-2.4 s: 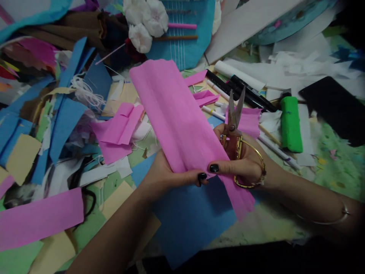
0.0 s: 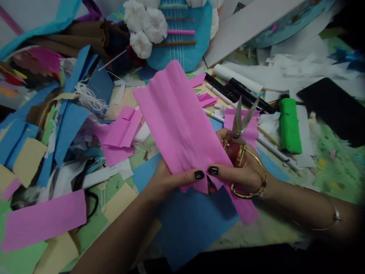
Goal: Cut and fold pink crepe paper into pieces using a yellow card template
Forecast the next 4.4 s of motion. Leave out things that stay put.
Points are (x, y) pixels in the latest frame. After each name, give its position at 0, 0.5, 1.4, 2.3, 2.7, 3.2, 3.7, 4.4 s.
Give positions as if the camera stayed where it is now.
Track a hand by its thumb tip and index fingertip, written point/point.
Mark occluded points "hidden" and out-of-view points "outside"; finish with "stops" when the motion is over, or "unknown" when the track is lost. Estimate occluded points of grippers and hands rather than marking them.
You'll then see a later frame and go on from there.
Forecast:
large pink crepe paper sheet: (181, 131) (183, 130) (185, 135) (190, 139) (192, 139) (192, 140) (194, 143) (194, 147)
left hand: (208, 174)/(204, 176) (206, 174)/(202, 162) (206, 175)/(201, 160) (201, 164)/(194, 147) (202, 167)/(200, 151) (202, 170)/(199, 151) unknown
right hand: (212, 176)/(220, 148) (209, 178)/(219, 150) (211, 177)/(217, 149) (210, 173)/(210, 143) (209, 172)/(209, 145) stops

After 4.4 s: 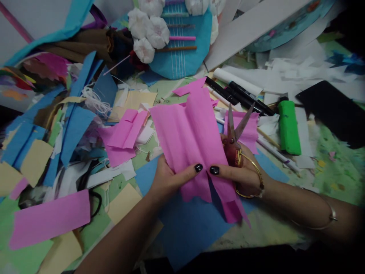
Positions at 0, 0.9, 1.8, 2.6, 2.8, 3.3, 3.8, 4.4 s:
gold-handled scissors: (233, 143) (233, 142) (232, 141) (236, 140) (242, 141) (239, 141) stops
left hand: (201, 164)/(195, 151) (202, 166)/(193, 148) (204, 164)/(202, 150) (206, 164)/(199, 150) (206, 165)/(198, 149) (207, 165)/(204, 153) (207, 166)/(204, 152) (203, 164)/(194, 147)
right hand: (211, 172)/(207, 147) (209, 172)/(210, 145) (210, 172)/(206, 145) (212, 170)/(211, 144) (211, 169)/(214, 142) (211, 170)/(206, 145) (210, 172)/(203, 146) (211, 173)/(208, 143)

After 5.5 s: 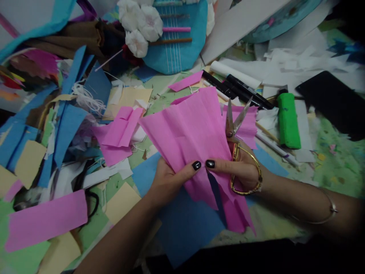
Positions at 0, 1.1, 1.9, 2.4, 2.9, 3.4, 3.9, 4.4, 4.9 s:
large pink crepe paper sheet: (193, 143) (192, 144) (199, 148) (200, 146) (200, 148) (200, 148) (207, 154) (206, 154) (208, 161)
gold-handled scissors: (232, 137) (233, 139) (234, 136) (238, 135) (234, 137) (236, 137) (235, 131) stops
left hand: (200, 161)/(199, 149) (195, 157)/(186, 140) (200, 162)/(191, 148) (200, 156)/(199, 151) (199, 158)/(202, 151) (194, 156)/(191, 148) (202, 165)/(198, 156) (200, 160)/(197, 155) (203, 160)/(200, 155)
right hand: (207, 171)/(201, 147) (208, 174)/(203, 145) (206, 166)/(202, 139) (209, 164)/(206, 141) (208, 168)/(205, 148) (207, 169)/(204, 144) (211, 166)/(208, 148) (210, 163)/(207, 146) (207, 161)/(209, 152)

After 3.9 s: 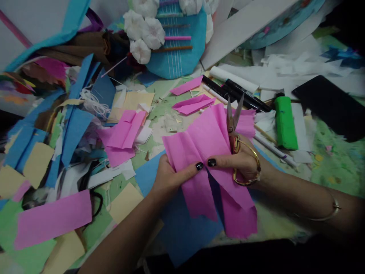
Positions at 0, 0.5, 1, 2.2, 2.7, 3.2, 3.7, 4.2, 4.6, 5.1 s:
large pink crepe paper sheet: (206, 155) (206, 155) (208, 162) (210, 164) (209, 164) (201, 158) (208, 187) (211, 193) (211, 196) (216, 207)
gold-handled scissors: (233, 133) (235, 133) (234, 135) (231, 137) (231, 137) (256, 109) (224, 140) (222, 147) (223, 152) (221, 150)
left hand: (202, 165)/(198, 157) (200, 160)/(198, 156) (203, 161)/(200, 155) (205, 166)/(202, 163) (203, 165)/(198, 167) (187, 157)/(181, 159) (212, 172)/(209, 166) (216, 177)/(213, 173) (216, 183)/(213, 181) (229, 191)/(226, 186)
right hand: (210, 166)/(208, 149) (209, 163)/(207, 147) (207, 161)/(209, 153) (206, 164)/(208, 160) (205, 164)/(207, 160) (230, 115)/(227, 112) (203, 161)/(213, 157) (203, 166)/(211, 164) (204, 173)/(214, 169) (201, 168)/(217, 166)

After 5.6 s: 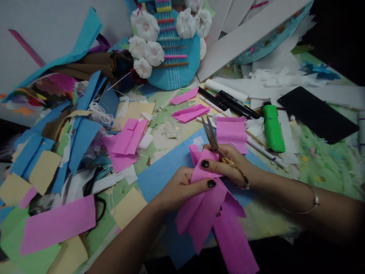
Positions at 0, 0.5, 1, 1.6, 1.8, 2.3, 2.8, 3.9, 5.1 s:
large pink crepe paper sheet: (213, 201) (212, 201) (211, 204) (210, 207) (210, 207) (209, 212) (214, 209) (218, 207) (217, 212)
gold-handled scissors: (217, 150) (216, 150) (216, 154) (215, 156) (215, 157) (215, 159) (216, 158) (221, 158) (219, 162)
left hand: (216, 183)/(218, 194) (215, 185)/(214, 196) (214, 190)/(213, 200) (213, 193)/(214, 201) (212, 196)/(214, 200) (213, 198)/(215, 202) (216, 194)/(220, 202) (217, 191)/(216, 208) (223, 200)/(230, 214)
right hand: (201, 169)/(211, 166) (201, 172)/(213, 168) (203, 171)/(210, 172) (203, 174)/(203, 173) (203, 176)/(205, 176) (202, 177)/(207, 177) (201, 178)/(216, 178) (203, 175)/(220, 179) (203, 174)/(220, 181)

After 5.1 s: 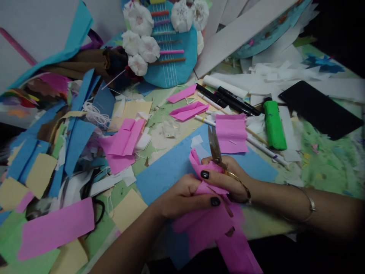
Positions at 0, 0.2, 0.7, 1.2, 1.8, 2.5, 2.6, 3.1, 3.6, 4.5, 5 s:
large pink crepe paper sheet: (217, 215) (215, 212) (213, 199) (204, 186) (207, 191) (206, 195) (206, 195) (206, 195) (207, 194) (206, 188) (212, 184)
gold-handled scissors: (218, 162) (221, 160) (223, 153) (242, 142) (227, 169) (225, 170) (225, 170) (225, 170) (223, 169) (228, 136) (219, 140)
left hand: (223, 203)/(230, 217) (215, 204)/(230, 211) (206, 178)/(212, 189) (187, 160)/(190, 168) (194, 166)/(195, 171) (197, 169)/(198, 172) (197, 169)/(198, 172) (197, 169)/(200, 173) (198, 169)/(199, 175) (190, 158)/(190, 160) (202, 164)/(202, 156)
right hand: (202, 176)/(219, 182) (203, 176)/(217, 183) (205, 168)/(212, 172) (244, 159)/(222, 157) (242, 183)/(244, 195) (225, 198)/(232, 191) (224, 199)/(231, 191) (220, 197)/(235, 188) (218, 196)/(232, 188) (214, 148)/(219, 153) (202, 159)/(208, 155)

